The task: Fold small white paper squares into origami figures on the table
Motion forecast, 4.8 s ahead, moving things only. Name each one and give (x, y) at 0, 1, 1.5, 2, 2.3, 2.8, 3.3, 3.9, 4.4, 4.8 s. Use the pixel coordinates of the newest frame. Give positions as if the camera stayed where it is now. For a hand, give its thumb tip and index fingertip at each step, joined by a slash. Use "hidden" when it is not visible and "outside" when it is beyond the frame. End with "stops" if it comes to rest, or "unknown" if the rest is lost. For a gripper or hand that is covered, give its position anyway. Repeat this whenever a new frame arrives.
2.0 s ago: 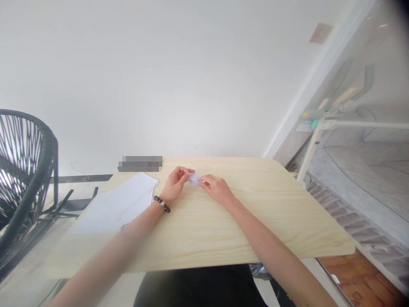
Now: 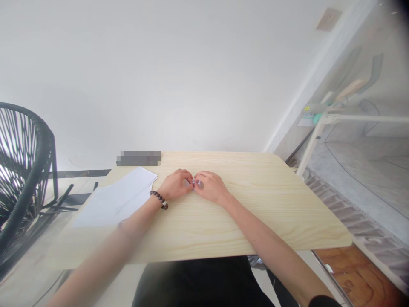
small folded white origami paper: (195, 182) (195, 182) (195, 175) (195, 173) (195, 175) (196, 173) (197, 177) stops
left hand: (193, 185)/(192, 186) (195, 184)/(195, 180) (189, 176)/(192, 171) (192, 180)/(194, 171) (191, 180)/(195, 175) (192, 179)/(192, 176) (194, 184)/(195, 179) stops
right hand: (197, 186)/(196, 185) (201, 182)/(199, 181) (205, 177)/(203, 177) (206, 177)/(203, 175) (204, 179)/(200, 177) (204, 179)/(203, 180) (205, 182)/(203, 182) (204, 182)/(201, 183) (204, 182)/(201, 183) (201, 184)/(203, 183)

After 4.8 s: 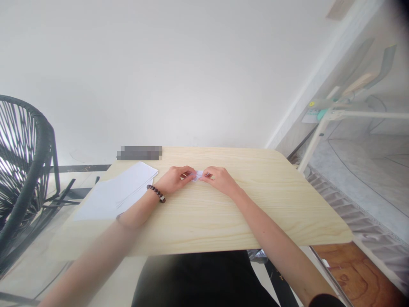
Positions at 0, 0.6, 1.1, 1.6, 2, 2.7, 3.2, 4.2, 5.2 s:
right hand: (202, 180)/(204, 178) (202, 180)/(204, 179) (202, 181)/(203, 177) (203, 177)/(204, 177) (203, 178)/(205, 176) (206, 173)/(209, 174) (202, 176)/(200, 174) (204, 173)/(200, 170) (200, 178)/(200, 180)

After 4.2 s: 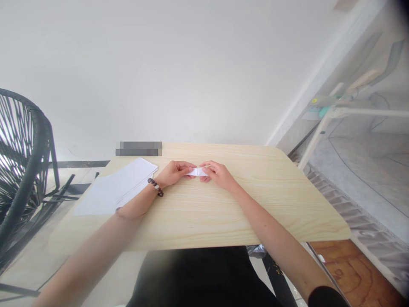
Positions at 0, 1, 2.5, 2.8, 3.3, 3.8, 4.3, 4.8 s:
left hand: (194, 170)/(197, 169) (197, 173)/(198, 172) (193, 173)/(194, 174) (195, 172)/(196, 175) (194, 171)/(194, 175) (193, 172)/(194, 176) (195, 171)/(196, 171) (194, 173)/(196, 166)
right hand: (205, 169)/(201, 166) (200, 174)/(200, 176) (204, 172)/(202, 175) (202, 174)/(201, 177) (204, 172)/(201, 176) (206, 170)/(203, 173) (208, 166)/(203, 167) (206, 170)/(204, 161)

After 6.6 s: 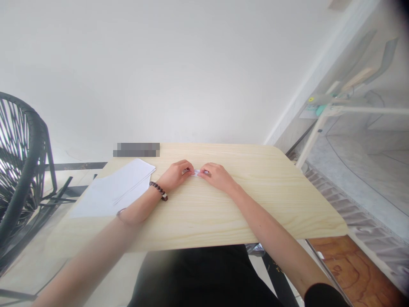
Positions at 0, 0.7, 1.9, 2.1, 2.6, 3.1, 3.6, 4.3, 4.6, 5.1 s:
right hand: (201, 175)/(201, 175) (201, 176)/(200, 173) (204, 170)/(203, 165) (204, 169)/(202, 167) (201, 172)/(199, 168) (200, 172)/(198, 172) (202, 170)/(200, 172) (202, 171)/(199, 173) (202, 171)/(200, 174) (205, 168)/(204, 172)

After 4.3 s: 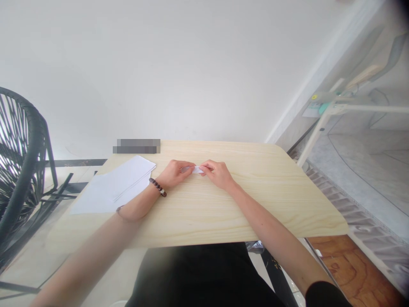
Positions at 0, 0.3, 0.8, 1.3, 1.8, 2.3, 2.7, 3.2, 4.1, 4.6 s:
right hand: (203, 168)/(200, 170) (203, 168)/(201, 172) (206, 166)/(205, 170) (209, 162)/(206, 164) (206, 168)/(203, 162) (205, 168)/(202, 165) (206, 169)/(203, 171) (205, 173)/(200, 170) (201, 174)/(200, 171) (204, 171)/(204, 171)

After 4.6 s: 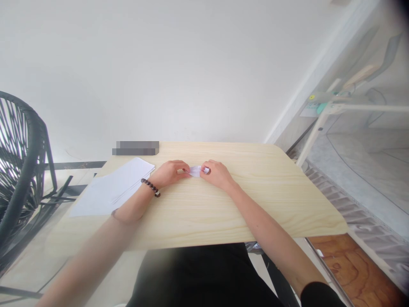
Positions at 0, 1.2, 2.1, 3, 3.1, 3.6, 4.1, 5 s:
left hand: (190, 176)/(191, 174) (185, 166)/(185, 164) (186, 166)/(187, 167) stops

